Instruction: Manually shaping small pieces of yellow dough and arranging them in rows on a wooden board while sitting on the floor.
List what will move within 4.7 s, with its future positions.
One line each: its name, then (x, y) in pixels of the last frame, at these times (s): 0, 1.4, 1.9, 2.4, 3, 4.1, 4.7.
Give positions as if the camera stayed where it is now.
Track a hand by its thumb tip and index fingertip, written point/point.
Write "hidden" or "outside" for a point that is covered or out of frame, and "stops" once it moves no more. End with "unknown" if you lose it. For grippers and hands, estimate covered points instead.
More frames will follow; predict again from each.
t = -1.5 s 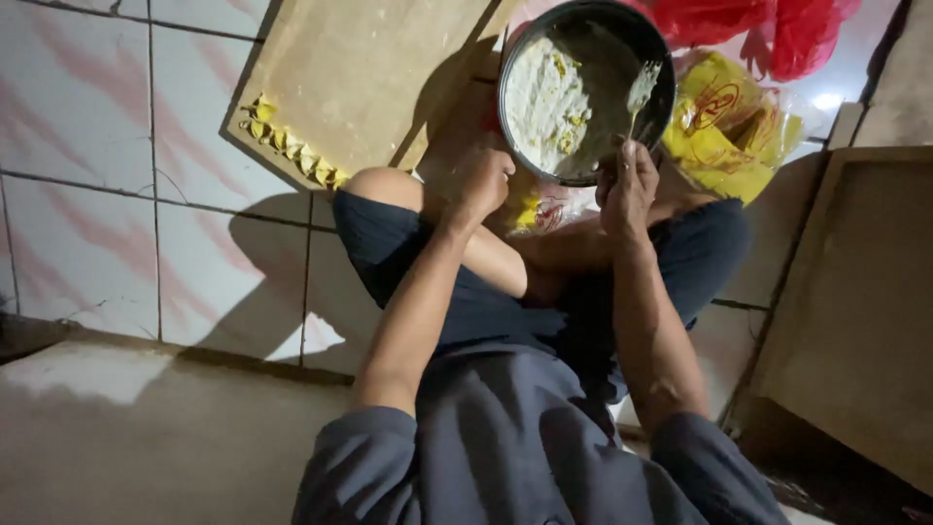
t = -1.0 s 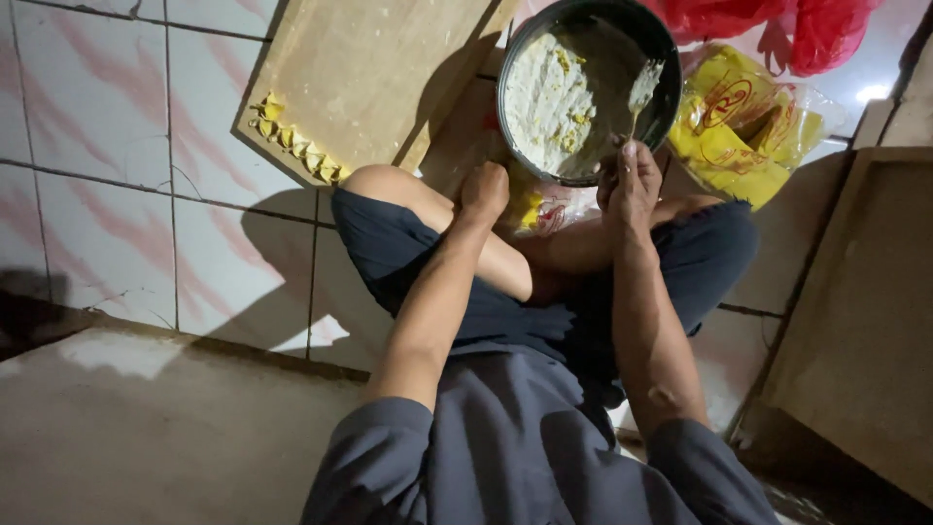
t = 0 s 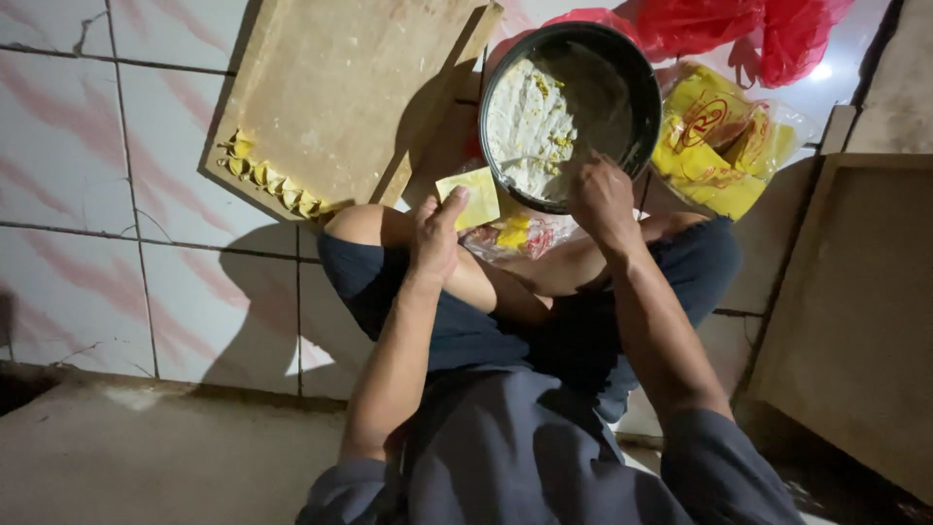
metal fork: (561, 163) (559, 181) (564, 193) (606, 171) (536, 169) (627, 171) (650, 183)
yellow dumpling wrapper: (469, 198) (521, 174) (532, 168) (509, 171) (464, 169) (512, 183) (572, 213)
left hand: (457, 192)/(454, 204) (489, 150)/(503, 150) (502, 148)/(518, 132) (480, 151)/(492, 149) (436, 145)/(445, 148) (493, 161)/(501, 160) (563, 231)/(554, 215)
right hand: (574, 191)/(579, 187) (572, 226)/(574, 202) (594, 238)/(579, 213) (610, 210)/(605, 215) (564, 187)/(569, 192) (581, 216)/(596, 186) (592, 218)/(602, 200)

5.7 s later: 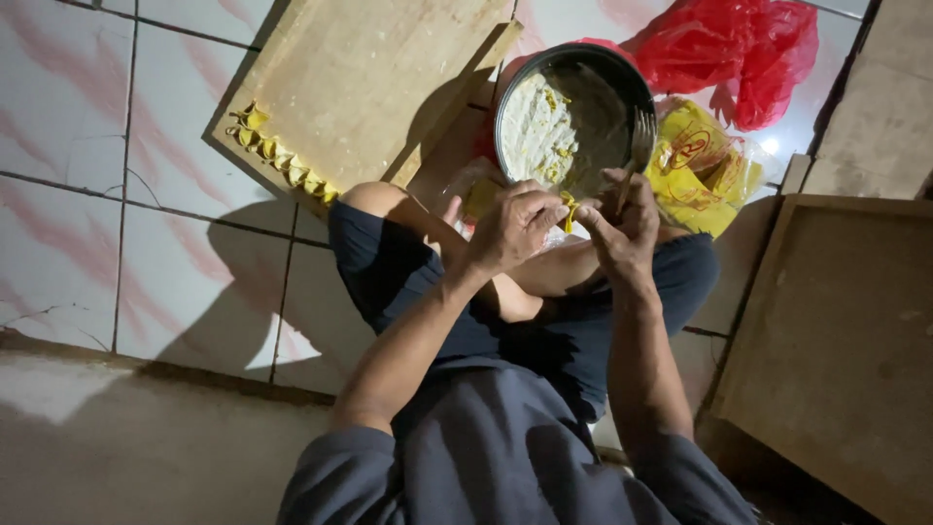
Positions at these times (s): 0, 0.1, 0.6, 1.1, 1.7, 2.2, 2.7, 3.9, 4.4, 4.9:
metal fork: (639, 150) (643, 148) (603, 127) (635, 163) (703, 238) (611, 149) (595, 139) (594, 141) (602, 149) (433, 109)
yellow dumpling wrapper: (569, 213) (563, 212) (554, 209) (454, 179) (355, 168) (259, 167) (275, 120) stops
folded yellow dumpling: (254, 118) (254, 118) (254, 118) (254, 118) (254, 118) (254, 118) (254, 118) (255, 103) (307, 118) (400, 145)
left hand: (562, 207)/(562, 209) (555, 201)/(565, 191) (544, 209)/(565, 180) (446, 187)/(452, 177) (355, 178)/(343, 169) (260, 168)/(253, 161) (278, 125)/(287, 119) (258, 117)/(264, 118) (251, 99)/(253, 103) (396, 161)/(394, 155)
right hand: (578, 210)/(609, 171) (578, 207)/(609, 167) (565, 205)/(595, 158) (682, 204)/(665, 241) (679, 229)/(658, 266) (603, 184)/(599, 172) (587, 179)/(586, 168) (586, 181)/(584, 168) (570, 184)/(569, 180) (415, 164)/(425, 149)

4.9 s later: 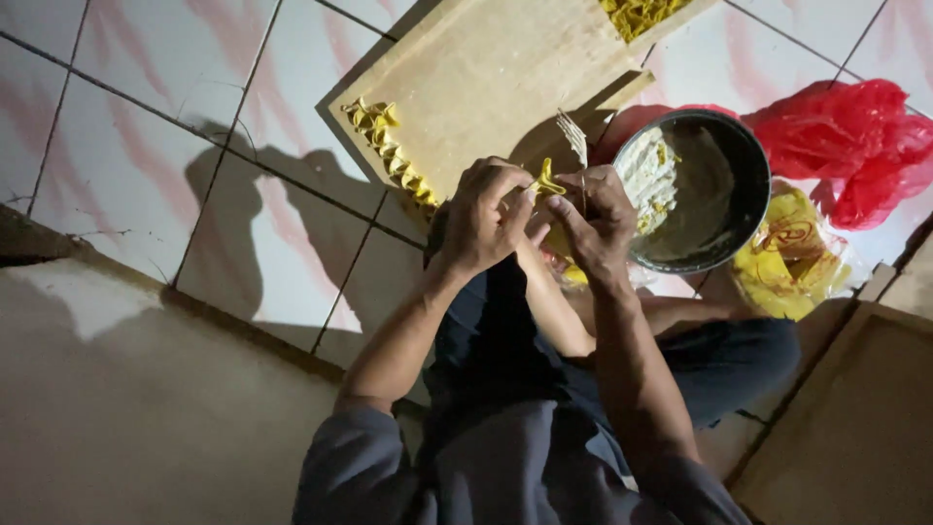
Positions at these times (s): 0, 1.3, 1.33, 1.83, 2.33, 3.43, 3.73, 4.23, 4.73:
metal fork: (579, 152) (677, 200) (679, 199) (686, 204) (720, 217) (726, 233) (703, 222) (647, 236) (686, 225)
folded yellow dumpling: (545, 181) (388, 86) (389, 88) (385, 97) hidden (367, 95) stops
left hand: (530, 192)/(530, 186) (373, 77)/(382, 76) (373, 79)/(382, 77) (366, 109)/(383, 83) (414, 100)/(416, 68) (570, 235)/(570, 234) (566, 235)/(559, 231) (562, 238)/(529, 211) (565, 208)/(562, 209)
right hand: (544, 198)/(558, 186) (653, 234)/(650, 220) (653, 233)/(651, 220) (660, 233)/(660, 223) (694, 249)/(692, 239) (706, 269)/(697, 256) (685, 265)/(679, 252) (623, 263)/(629, 261) (690, 249)/(685, 231)

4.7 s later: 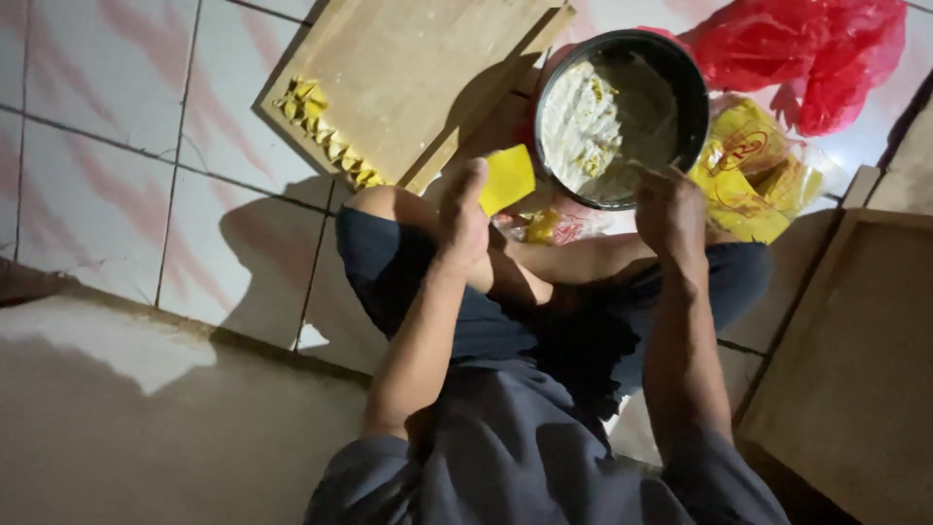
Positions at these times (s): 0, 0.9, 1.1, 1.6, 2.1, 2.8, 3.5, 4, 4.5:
metal fork: (633, 165) (577, 184) (610, 178) (593, 164) (595, 169) (572, 186) (578, 171) (662, 160) (702, 164)
yellow dumpling wrapper: (504, 178) (515, 148) (512, 146) (573, 147) (518, 126) (507, 136) (552, 151) (567, 172) (608, 185)
left hand: (486, 166)/(489, 168) (495, 130)/(503, 127) (496, 129)/(499, 126) (540, 127)/(553, 127) (493, 104)/(501, 111) (487, 113)/(492, 123) (518, 129)/(530, 129) (549, 143)/(550, 150) (601, 209)/(593, 190)
right hand: (641, 189)/(633, 172) (589, 195)/(591, 196) (612, 182)/(604, 177) (603, 205)/(610, 184) (617, 192)/(619, 191) (585, 190)/(574, 185) (598, 209)/(596, 190) (601, 195)/(615, 176) (630, 195)/(646, 174)

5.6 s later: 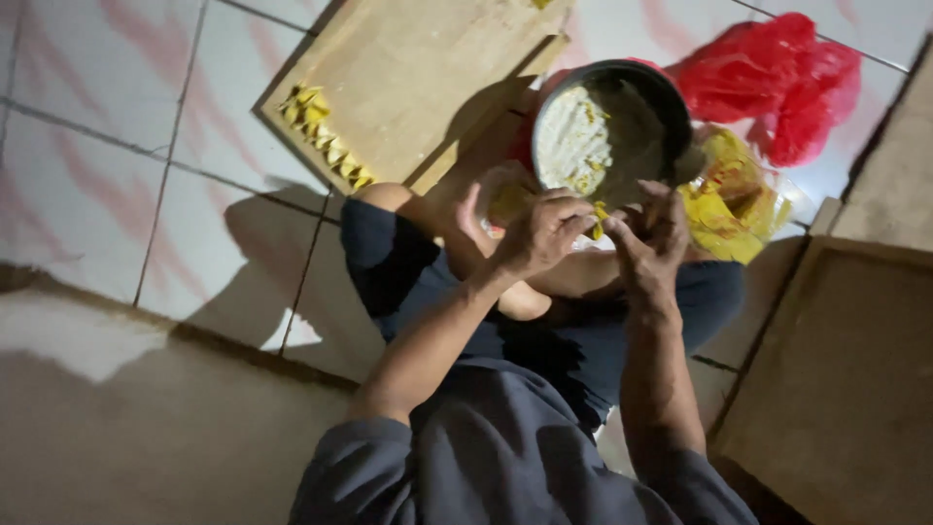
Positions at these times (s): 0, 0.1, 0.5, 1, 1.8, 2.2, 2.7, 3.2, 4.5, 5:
metal fork: (682, 175) (682, 170) (636, 150) (627, 149) (642, 154) (648, 148) (663, 148) (661, 170) (616, 191) (620, 206)
yellow dumpling wrapper: (598, 220) (593, 218) (573, 211) (546, 199) (342, 124) (333, 114) (329, 115) stops
left hand: (593, 217)/(595, 215) (590, 217)/(592, 215) (565, 217)/(577, 182) (540, 205)/(537, 195) (331, 126)/(347, 124) (324, 123)/(339, 117) (327, 105)/(332, 86) (517, 199)/(520, 198) (520, 163)/(516, 180) (520, 148)/(516, 172)
right hand: (607, 217)/(644, 181) (606, 217)/(643, 178) (583, 210)/(616, 168) (595, 204)/(613, 174) (610, 196)/(627, 177) (612, 193)/(628, 187) (625, 194)/(647, 177) (628, 207)/(646, 188) (645, 199)/(639, 202) (643, 216)/(649, 224)

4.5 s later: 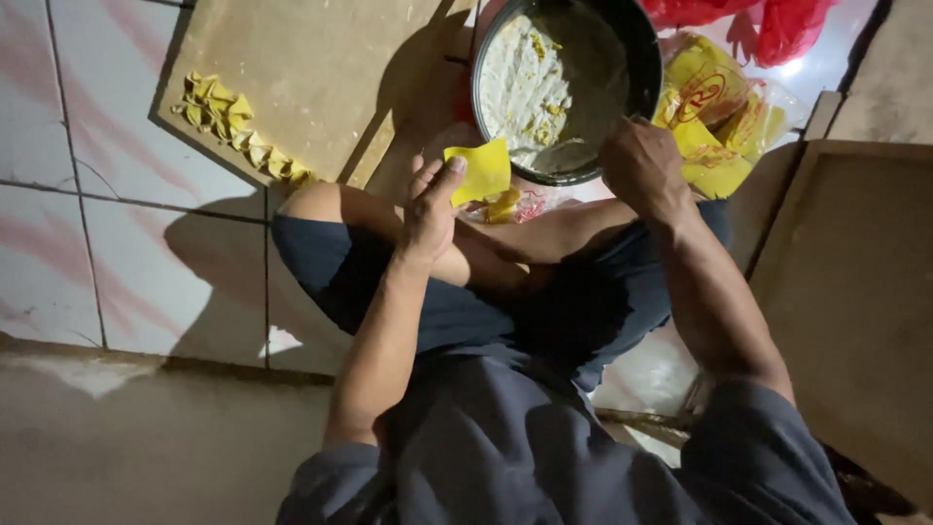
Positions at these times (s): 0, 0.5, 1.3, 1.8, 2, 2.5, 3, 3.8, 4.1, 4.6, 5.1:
metal fork: (586, 147) (594, 161) (569, 156) (570, 147) (568, 162) (564, 170) (610, 157) (652, 183) (672, 165) (651, 151) (640, 144)
yellow dumpling wrapper: (478, 171) (478, 158) (460, 152) (545, 142) (544, 142) (536, 143) (550, 183) (585, 209) (574, 215) (569, 209) (562, 210)
left hand: (463, 155)/(464, 169) (459, 138)/(461, 164) (442, 125)/(452, 137) (514, 116)/(531, 120) (500, 118)/(516, 117) (501, 123)/(521, 124) (535, 147)/(547, 155) (571, 214)/(571, 208) (564, 216)/(566, 211) (558, 217)/(563, 211) (555, 214)/(560, 208)
right hand: (620, 152)/(614, 155) (620, 169)/(628, 176) (597, 159)/(595, 159) (580, 195)/(588, 166) (581, 204)/(586, 179) (590, 209)/(584, 194) (571, 194)/(592, 190) (589, 204)/(599, 184) (581, 212)/(606, 181) (583, 211)/(611, 165) (579, 209)/(616, 148)

